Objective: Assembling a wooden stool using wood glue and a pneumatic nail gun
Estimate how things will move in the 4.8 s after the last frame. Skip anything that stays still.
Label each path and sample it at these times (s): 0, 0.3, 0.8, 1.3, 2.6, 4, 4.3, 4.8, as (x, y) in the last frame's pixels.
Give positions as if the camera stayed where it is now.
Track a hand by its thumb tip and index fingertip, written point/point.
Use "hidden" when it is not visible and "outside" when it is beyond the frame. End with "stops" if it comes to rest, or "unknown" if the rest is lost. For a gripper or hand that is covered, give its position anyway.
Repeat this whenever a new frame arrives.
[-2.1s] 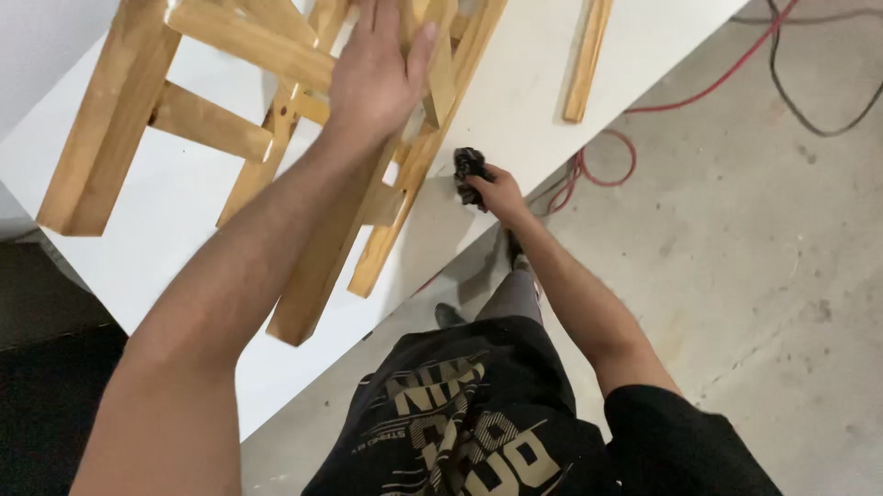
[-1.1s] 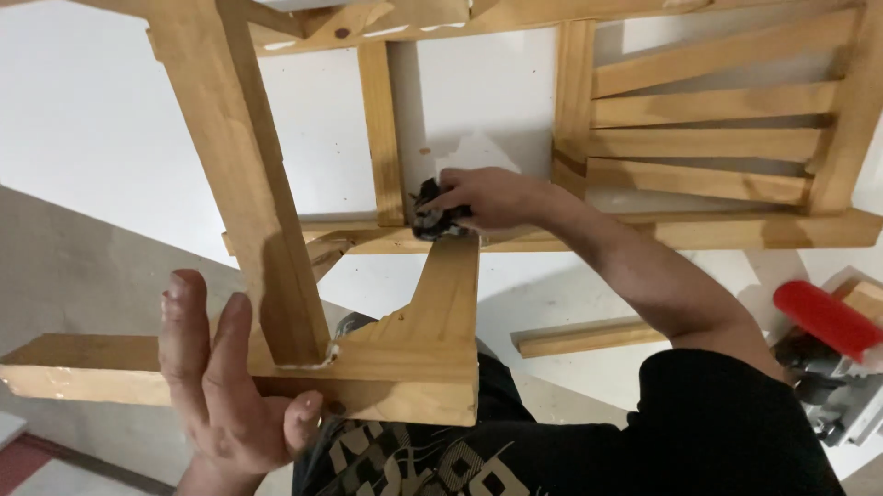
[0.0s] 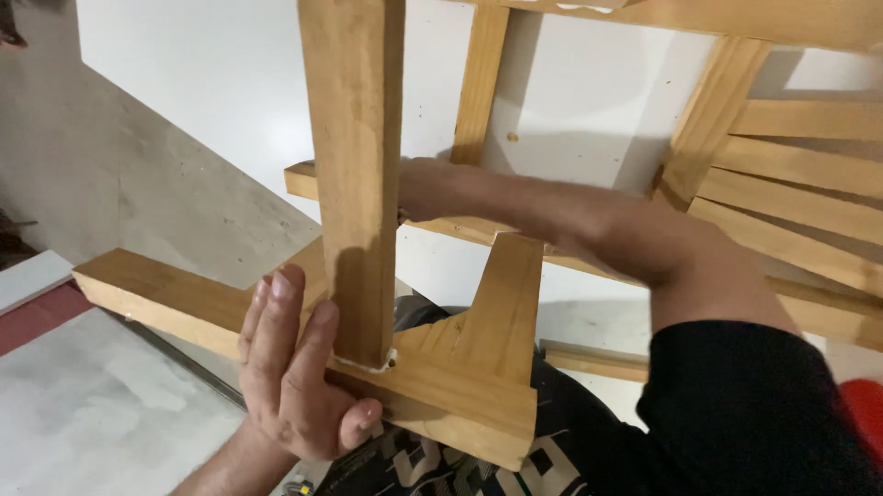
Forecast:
wooden stool frame: (462, 186) (459, 192) (484, 210) (458, 225) (398, 196) (450, 191) (450, 191) (484, 122)
crumpled black rag: (434, 207) (395, 200) (560, 231) (545, 267) hidden (570, 371) (622, 320) (654, 316)
left hand: (358, 424)/(324, 314) (362, 425)/(324, 304) (352, 441)/(307, 311) (342, 460)/(312, 344) (281, 433)/(302, 379) (501, 439)/(522, 404) outside (173, 18)/outside
right hand: (424, 200)/(427, 208) (402, 203)/(397, 195) (563, 257)/(573, 257) (536, 288)/(544, 255) (387, 245)/(389, 226) (560, 380)/(581, 377) (624, 333)/(651, 329) (657, 346)/(660, 346)

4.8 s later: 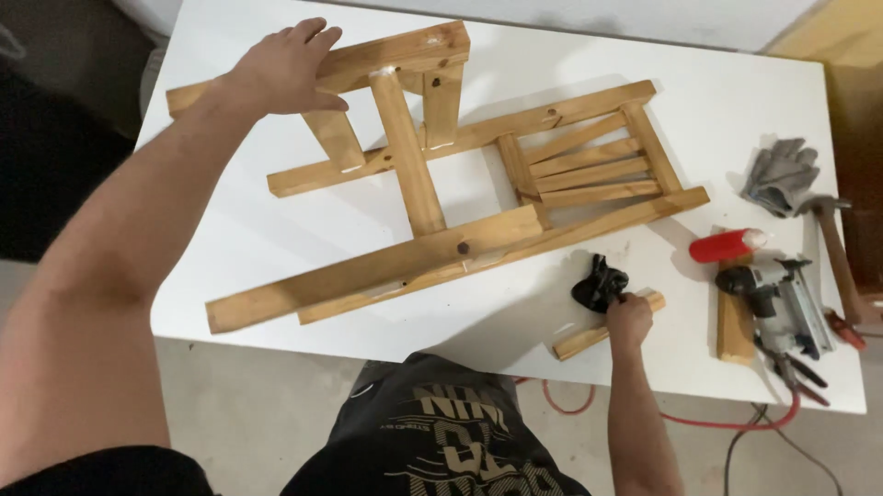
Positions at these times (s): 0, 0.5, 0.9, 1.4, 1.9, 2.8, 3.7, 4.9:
wooden stool frame: (441, 172) (435, 181) (434, 172) (434, 176) (429, 168) (434, 184) (428, 181) (421, 179)
left hand: (341, 107)/(335, 32) (357, 118)/(376, 53) (361, 117)/(370, 60) (367, 114)/(366, 62) (377, 119)/(374, 55) (391, 127)/(378, 63) (392, 121)/(367, 56) (391, 119)/(354, 61)
right hand: (616, 297)/(619, 300) (643, 306)/(647, 313) (585, 284)/(624, 279) (465, 260)/(505, 232) (381, 264)/(419, 205) (425, 279)/(474, 251) (434, 269)/(479, 233) (391, 243)/(405, 220)

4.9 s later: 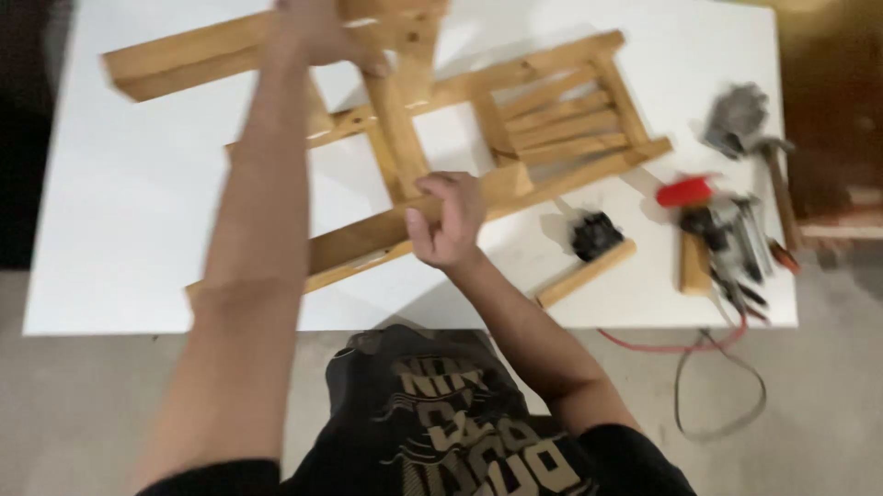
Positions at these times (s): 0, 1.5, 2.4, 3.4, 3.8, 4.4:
wooden stool frame: (414, 138) (445, 127) stops
pneumatic nail gun with red hose: (724, 241) hidden outside outside outside outside
left hand: (383, 72)/(333, 4) (423, 61)/outside (422, 60)/outside (419, 62)/outside (419, 64)/outside (424, 68)/outside

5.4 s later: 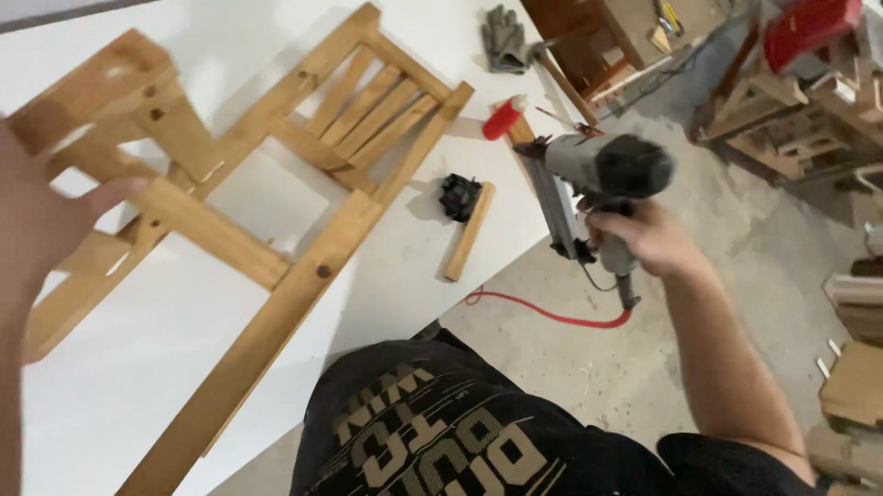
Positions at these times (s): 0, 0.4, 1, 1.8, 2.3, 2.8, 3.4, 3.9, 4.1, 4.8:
wooden stool frame: (228, 220) (302, 191) (283, 200) (235, 231) (247, 234) (251, 232) (230, 237) (222, 233) (226, 234) (236, 200)
pneumatic nail gun with red hose: (596, 193) (572, 167) (544, 155) stops
left hand: (136, 176)/(14, 124) (304, 299)/(254, 238) (152, 313)/(103, 303) outside outside outside outside outside outside outside
right hand: (592, 219)/(588, 219) (556, 181)/(565, 181) (531, 176)/(542, 157) (75, 242)/(130, 141) (42, 249)/(94, 145) (61, 291)/(57, 186) (89, 269)/(64, 180) (50, 278)/(25, 183) (117, 305)/(127, 241) (237, 130)/(161, 128)

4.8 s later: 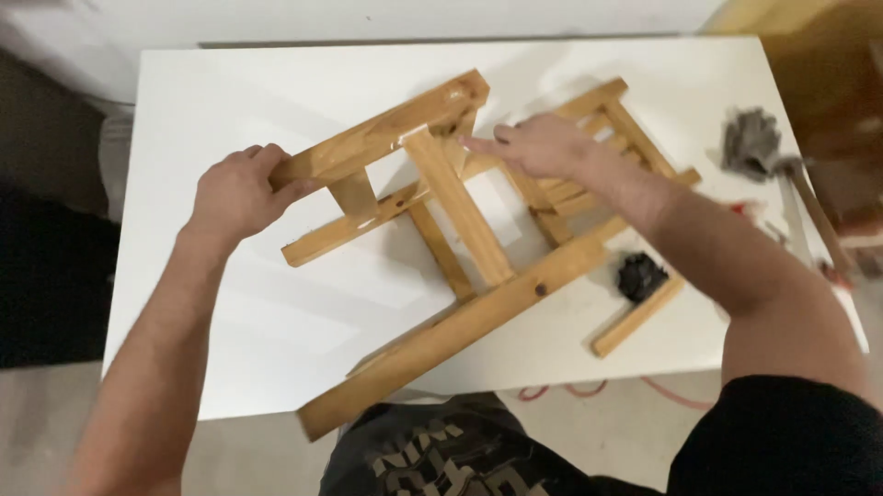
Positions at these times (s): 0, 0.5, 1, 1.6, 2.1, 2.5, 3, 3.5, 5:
right hand: (506, 157)/(462, 140) (463, 143)/(421, 140) (441, 158)/(422, 140) (468, 155)/(447, 136) (454, 155)/(426, 131) (450, 181)/(432, 157) (431, 169)/(427, 137) (455, 120)/(406, 151) (459, 128)/(433, 153)

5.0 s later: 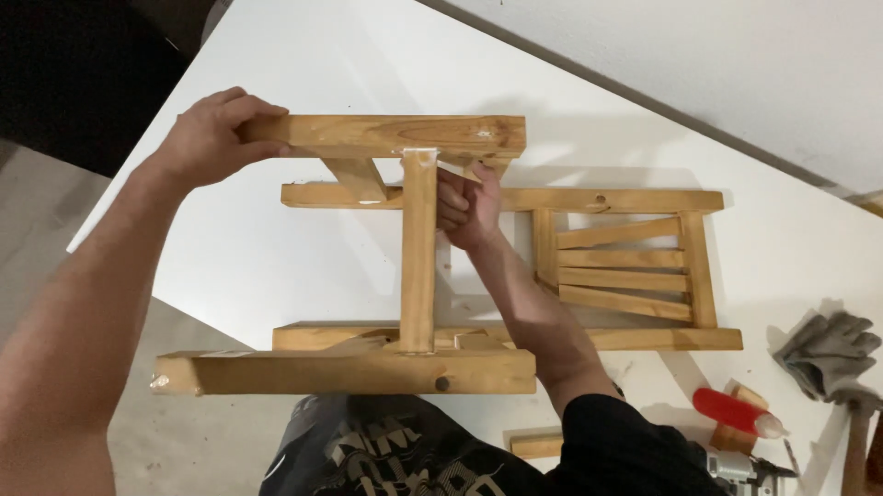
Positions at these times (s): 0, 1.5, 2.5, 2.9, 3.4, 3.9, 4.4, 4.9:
right hand: (473, 164)/(432, 175) (441, 197)/(435, 157) (467, 169)/(404, 168) (509, 186)/(469, 175) (447, 183)/(437, 154) (434, 208)/(419, 194) (481, 178)/(446, 170) (466, 199)/(457, 167)

